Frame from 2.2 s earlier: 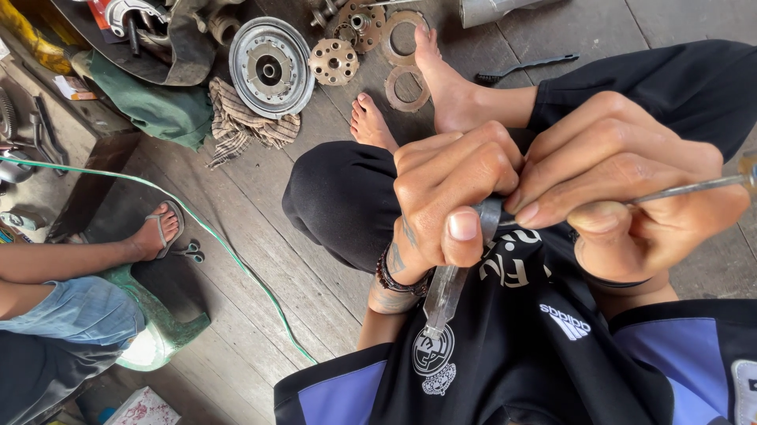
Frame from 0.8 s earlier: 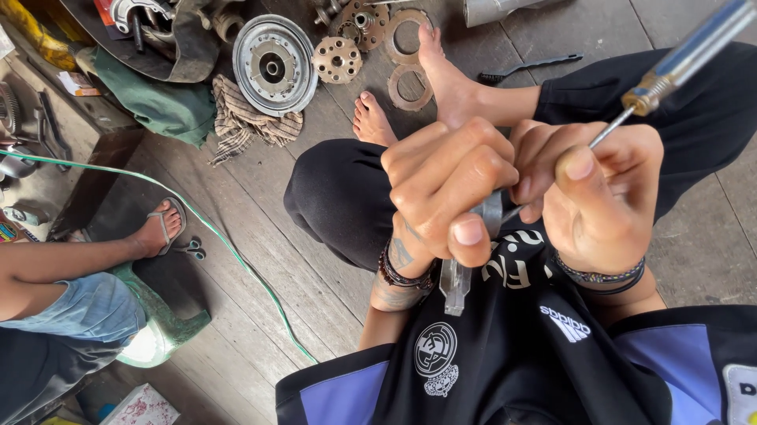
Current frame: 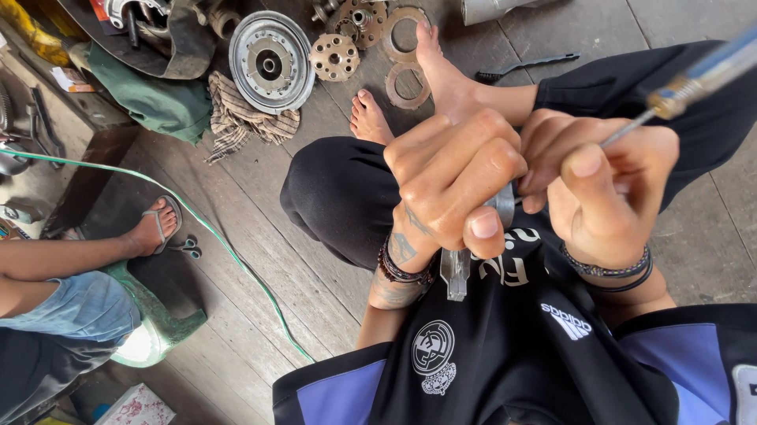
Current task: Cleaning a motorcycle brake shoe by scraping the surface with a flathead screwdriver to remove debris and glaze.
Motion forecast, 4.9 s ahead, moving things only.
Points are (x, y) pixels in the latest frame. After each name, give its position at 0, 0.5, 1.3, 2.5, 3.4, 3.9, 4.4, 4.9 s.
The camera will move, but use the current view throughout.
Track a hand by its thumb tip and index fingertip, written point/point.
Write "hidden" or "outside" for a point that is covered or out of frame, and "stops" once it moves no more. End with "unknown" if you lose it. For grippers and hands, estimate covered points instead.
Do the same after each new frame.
curved grey metal brake shoe: (466, 242) (468, 242) (469, 241) (474, 273) (566, 410) (560, 370) (551, 310) (513, 252)
flathead screwdriver with clear blue and amber handle: (645, 118) (672, 155) (623, 114) (678, 147) outside outside outside outside
left hand: (475, 218)/(505, 182) (474, 212)/(508, 181) (487, 223)/(502, 191) (452, 274)/(501, 173) outside/(645, 311) outside outside/(663, 240) (569, 119)/(592, 166)
right hand: (575, 148)/(538, 189) (614, 174)/(611, 177) (573, 154)/(545, 196) (637, 163)/(577, 186) outside/(739, 281) outside outside (666, 221)/(640, 193)

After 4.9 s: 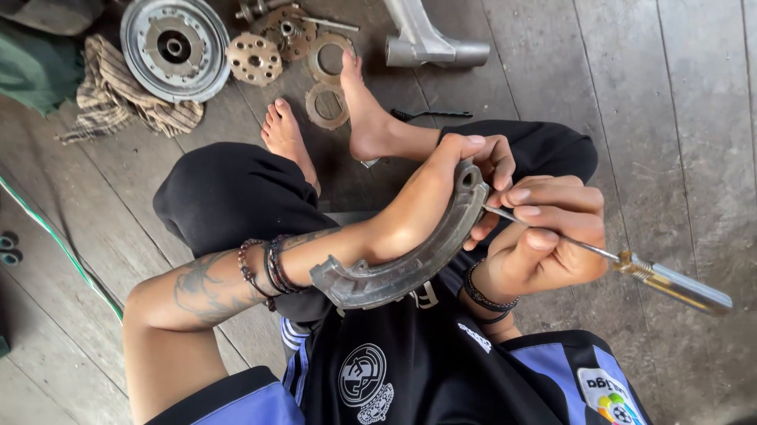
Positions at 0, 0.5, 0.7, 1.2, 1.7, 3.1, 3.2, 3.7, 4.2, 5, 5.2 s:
curved grey metal brake shoe: (426, 260) (413, 246) (411, 246) (424, 244) (420, 242) (421, 242) (422, 243) (422, 245) (421, 242) stops
flathead screwdriver with clear blue and amber handle: (609, 255) (581, 210) (564, 211) (539, 217) (539, 216) (533, 213) (533, 211) (549, 203) (529, 215) (522, 212) (511, 213)
left hand: (482, 144)/(495, 188) (474, 129)/(496, 162) (473, 126)/(495, 159) (462, 120)/(493, 130) (454, 114)/(500, 127) (460, 119)/(480, 156) (458, 118)/(496, 133) (460, 117)/(498, 133) (455, 118)/(494, 133) (454, 118)/(497, 133) (444, 114)/(487, 127)
right hand: (551, 232)/(529, 213) (529, 197)/(518, 183) (510, 194)/(497, 181) (501, 184)/(497, 166) (510, 190)/(507, 171) (482, 171)/(484, 157) (484, 170)/(488, 161) (493, 180)/(487, 167) (482, 173)/(475, 159) (478, 177)/(469, 162) (466, 170)/(459, 153)

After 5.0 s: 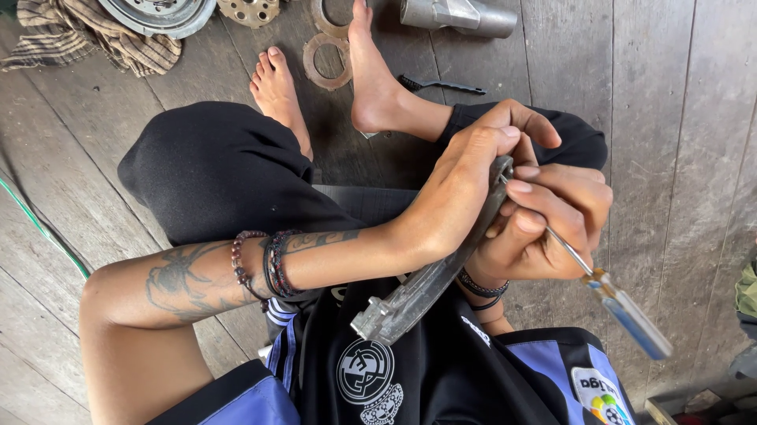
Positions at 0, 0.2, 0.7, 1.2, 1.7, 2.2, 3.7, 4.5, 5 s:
curved grey metal brake shoe: (447, 266) (445, 261) (448, 261) (445, 253) (442, 271) (424, 280) (400, 327) (445, 345) (514, 356)
flathead screwdriver with clear blue and amber handle: (582, 263) (566, 259) (572, 264) (531, 253) (611, 265) (627, 261) (677, 267) (605, 342) (701, 345)
left hand: (507, 130)/(549, 151) (496, 125)/(539, 142) (501, 127)/(542, 143) (476, 115)/(513, 138) (502, 136)/(546, 156) (499, 145)/(543, 163) (605, 256)/(574, 263) (520, 235)/(535, 207) (613, 261)/(560, 205)
right hand: (540, 217)/(518, 187) (522, 204)/(507, 174) (540, 213)/(521, 187) (499, 181)/(486, 166) (559, 224)/(540, 197) (542, 213)/(525, 182) (691, 267)/(631, 248) (588, 331)/(542, 299) (698, 345)/(655, 280)

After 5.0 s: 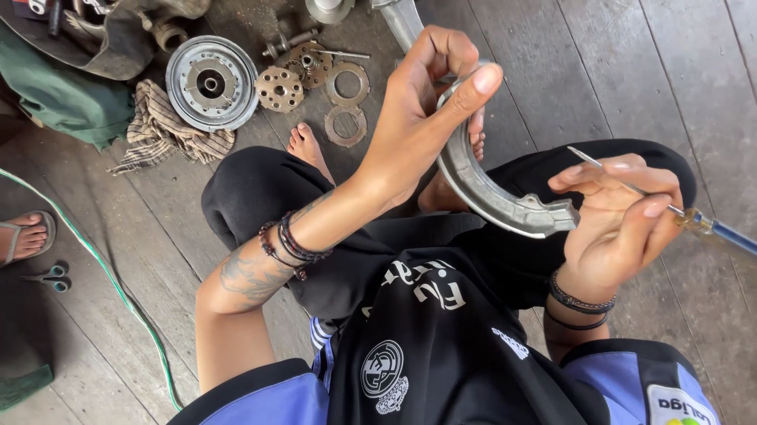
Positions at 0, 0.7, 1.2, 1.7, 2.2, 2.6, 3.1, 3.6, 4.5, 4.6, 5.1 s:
curved grey metal brake shoe: (477, 191) (495, 98) (480, 58) (466, 48) (475, 130) (474, 111) (474, 113) (474, 108) (462, 88) (462, 83) (459, 74)
flathead screwdriver with clear blue and amber handle: (668, 207) (640, 85) (606, 87) (593, 78) (562, 114) (569, 109) (566, 78) (576, 102) (574, 81) (581, 72) (564, 92)
left hand: (492, 77)/(471, 75) (441, 23)/(468, 58) (441, 33)/(433, 69) (426, 24)/(434, 65) (448, 57)/(474, 84) (467, 57)/(480, 87) (467, 61)/(479, 97) (464, 54)/(480, 88) (479, 55)/(479, 83) (483, 51)/(479, 85) (466, 37)/(476, 75)
right hand: (661, 202)/(616, 171) (609, 84)/(547, 104) (576, 83)/(524, 106) (570, 78)/(523, 107) (525, 112)/(488, 122) (531, 109)/(492, 116) (530, 81)/(496, 125) (542, 104)/(501, 117) (542, 78)/(501, 128) (560, 70)/(517, 130) (528, 90)/(488, 120)

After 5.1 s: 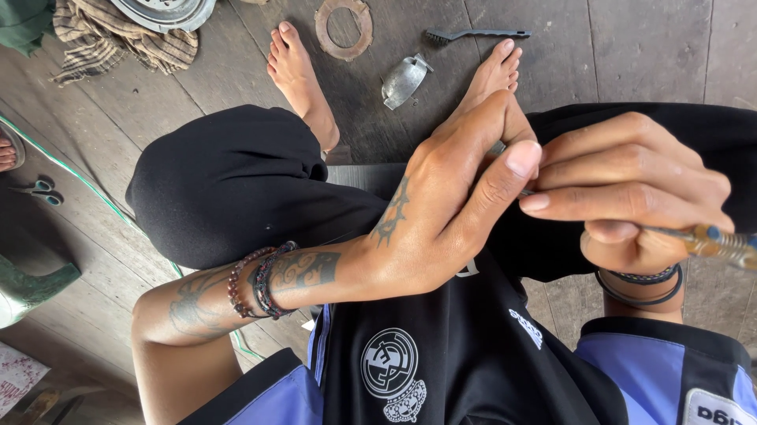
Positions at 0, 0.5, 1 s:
curved grey metal brake shoe: (497, 189) (512, 196) (503, 196)
flathead screwdriver with clear blue and amber handle: (672, 233) (695, 191) (672, 209)
left hand: (525, 150)/(529, 169) (523, 148)/(534, 179) (509, 142)/(525, 180)
right hand: (610, 219)/(530, 200) (649, 205)/(552, 204) (629, 214)/(541, 207)

